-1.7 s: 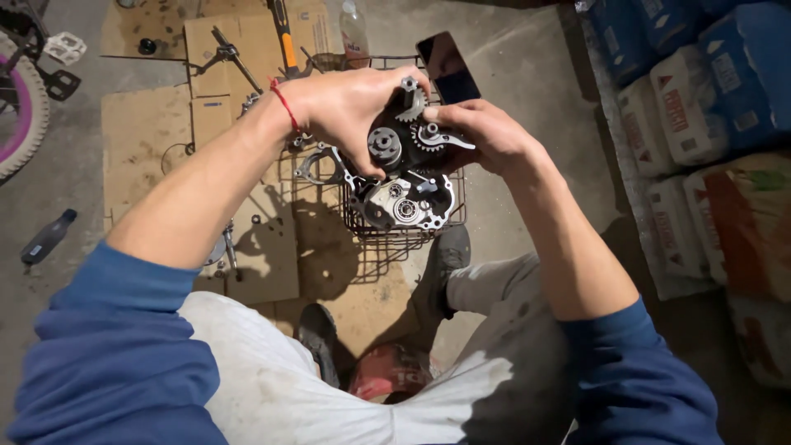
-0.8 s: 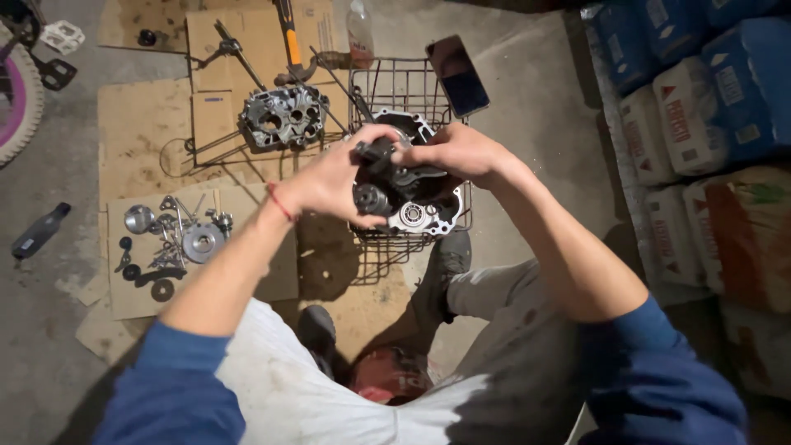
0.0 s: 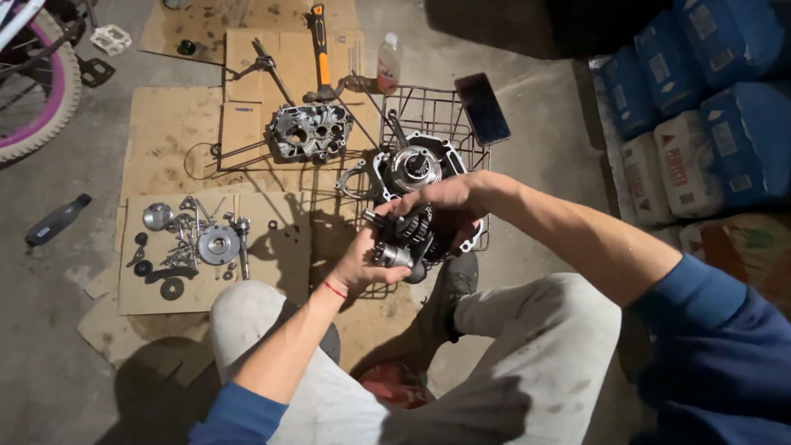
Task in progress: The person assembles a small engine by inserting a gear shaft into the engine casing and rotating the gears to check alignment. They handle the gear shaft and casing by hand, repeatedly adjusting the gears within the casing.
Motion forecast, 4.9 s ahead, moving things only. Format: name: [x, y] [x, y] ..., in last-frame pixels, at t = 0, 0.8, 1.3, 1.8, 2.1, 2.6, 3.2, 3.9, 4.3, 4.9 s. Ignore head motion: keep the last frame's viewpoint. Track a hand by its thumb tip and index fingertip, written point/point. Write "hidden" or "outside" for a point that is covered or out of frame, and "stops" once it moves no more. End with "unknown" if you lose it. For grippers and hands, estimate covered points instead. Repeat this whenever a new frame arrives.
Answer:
transmission gear shaft assembly: [403, 237] [386, 240] [370, 231] [374, 228] [369, 234] [365, 234] [349, 230] stops
left hand: [403, 274]/[400, 202] [370, 280]/[374, 203] [356, 266]/[376, 193] [346, 258]/[368, 191] [333, 270]/[365, 190] [330, 269]/[358, 187] [315, 265]/[342, 179] [315, 256]/[345, 177] stops
right hand: [401, 211]/[381, 212] [406, 171]/[418, 221] [400, 232]/[417, 223] [409, 190]/[402, 197] [462, 222]/[464, 212] [457, 227]/[469, 227] [465, 227]/[477, 222] [417, 245]/[417, 246] [419, 248]/[417, 244] [391, 263]/[415, 240]

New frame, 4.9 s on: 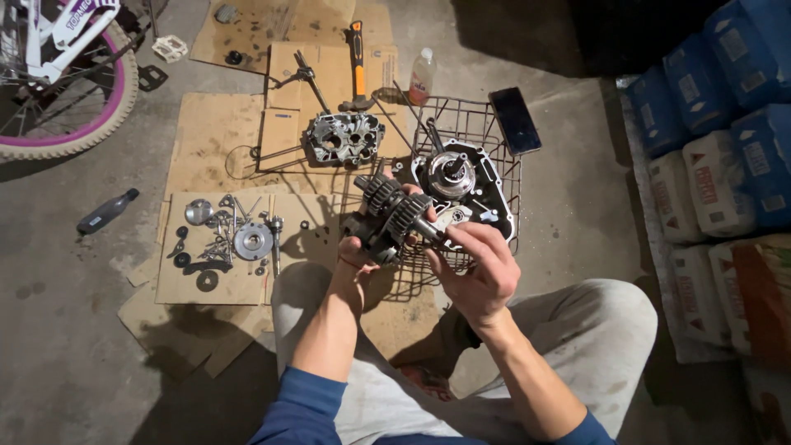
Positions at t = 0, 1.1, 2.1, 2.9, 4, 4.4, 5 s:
transmission gear shaft assembly: [393, 216] [391, 220] [399, 218] [417, 215] [459, 216] [455, 225] [454, 229]
left hand: [355, 244]/[388, 169] [356, 248]/[393, 173] [366, 248]/[392, 179] [410, 268]/[423, 196] [448, 247]/[478, 197] [436, 247]/[474, 197] [432, 251]/[470, 209]
right hand: [427, 249]/[453, 226] [435, 249]/[449, 233] [488, 178]/[465, 202] [467, 161]/[449, 192] [487, 214]/[465, 211] [479, 233]/[460, 225] [478, 242]/[461, 225]

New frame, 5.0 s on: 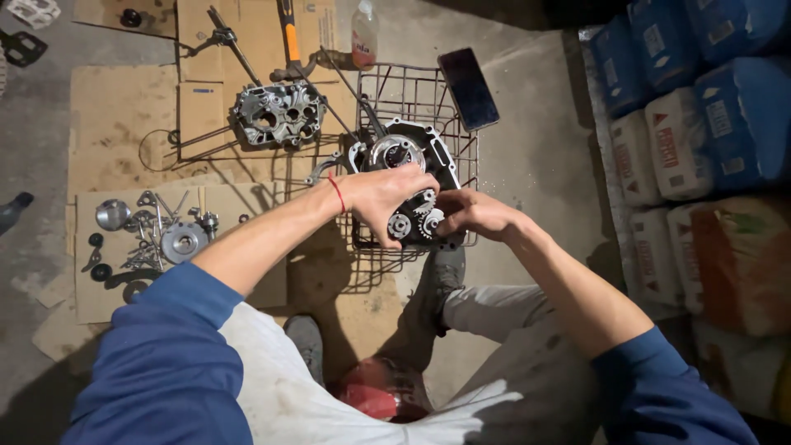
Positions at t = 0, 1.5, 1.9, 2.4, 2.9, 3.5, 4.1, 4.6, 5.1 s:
transmission gear shaft assembly: [417, 216] [420, 195] [421, 200] [416, 214] [415, 213] [415, 218] [414, 219] [405, 221] [394, 229]
left hand: [394, 245]/[434, 194] [400, 226]/[436, 175] [400, 233]/[436, 181] [398, 245]/[432, 185] [394, 246]/[431, 189] [389, 248]/[427, 191] [381, 241]/[427, 191] [382, 262]/[401, 190] [390, 240]/[377, 220]
right hand: [444, 230]/[425, 209] [445, 194]/[443, 194] [444, 204]/[433, 204] [437, 216]/[434, 209] [436, 221]/[427, 210] [439, 234]/[431, 210] [431, 242]/[431, 215] [441, 201]/[439, 185] [409, 208]/[404, 193]

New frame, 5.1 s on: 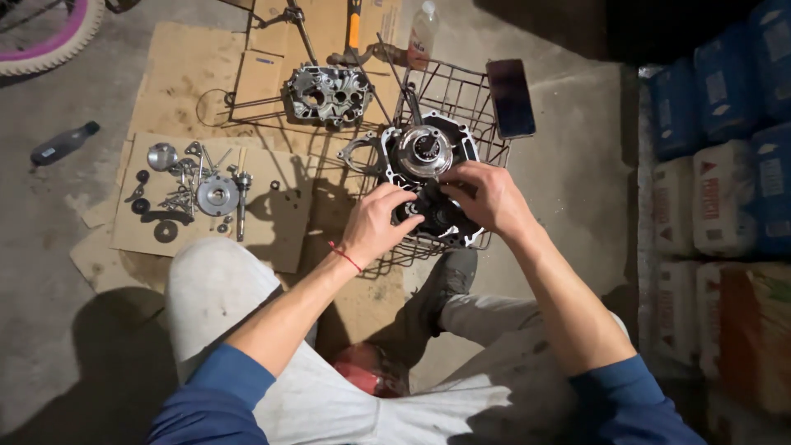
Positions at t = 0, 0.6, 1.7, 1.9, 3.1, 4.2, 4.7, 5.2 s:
transmission gear shaft assembly: [426, 208] [425, 203] [434, 224] [435, 226] [428, 222] [430, 222] [432, 219] [434, 216]
left hand: [420, 219]/[412, 198] [412, 215]/[409, 196] [443, 212]/[448, 195] [438, 211]/[437, 197] [409, 219]/[409, 204] [408, 238]/[410, 218] [409, 234]/[409, 221] [436, 229]/[412, 209]
right hand: [445, 190]/[444, 176] [444, 190]/[445, 176] [456, 250]/[466, 235] [451, 247]/[461, 231] [441, 214]/[435, 195] [443, 210]/[441, 192] [447, 207]/[445, 190] [451, 199]/[464, 188]

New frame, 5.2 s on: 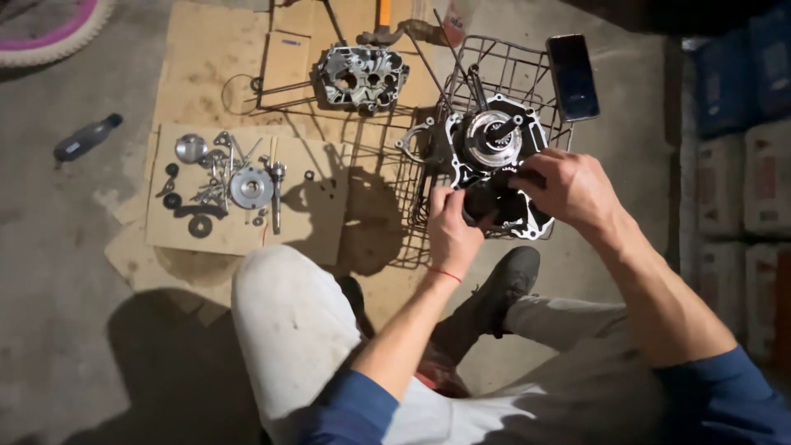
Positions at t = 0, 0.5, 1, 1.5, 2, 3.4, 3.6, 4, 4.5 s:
transmission gear shaft assembly: [494, 201] [500, 206] [517, 185] [528, 175] [544, 194] [525, 203] [529, 197] [519, 194] [527, 198]
engine casing half with crankshaft: [498, 164] [502, 170] [513, 155] [521, 145] [520, 167] stops
left hand: [494, 214]/[470, 194] [492, 221]/[473, 196] [500, 173]/[475, 155] [525, 150]/[514, 128] [539, 173]/[534, 165] [499, 181]/[495, 168] [484, 198]/[480, 186] [472, 207]/[469, 195] [511, 207]/[508, 183]
right hand: [516, 184]/[530, 171] [521, 190]/[535, 182] [591, 194]/[556, 203] [573, 167]/[560, 168] [564, 191]/[554, 184] [536, 197]/[522, 171] [541, 191]/[528, 170] [533, 183]/[524, 165] [537, 188]/[531, 161]

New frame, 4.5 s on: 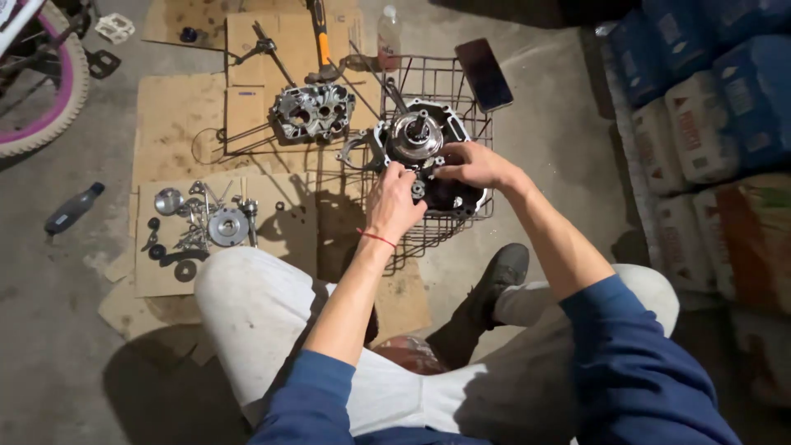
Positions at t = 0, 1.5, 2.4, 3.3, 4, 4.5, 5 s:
left hand: [425, 198]/[416, 177] [415, 210]/[410, 184] [436, 183]/[442, 160] [448, 185]/[450, 162] [444, 178]/[447, 166] stops
right hand: [443, 177]/[436, 156] [433, 173]/[452, 170] [446, 241]/[458, 206] [466, 205]/[462, 222] [456, 209]/[458, 193] [449, 212]/[453, 191] [447, 213]/[452, 195]

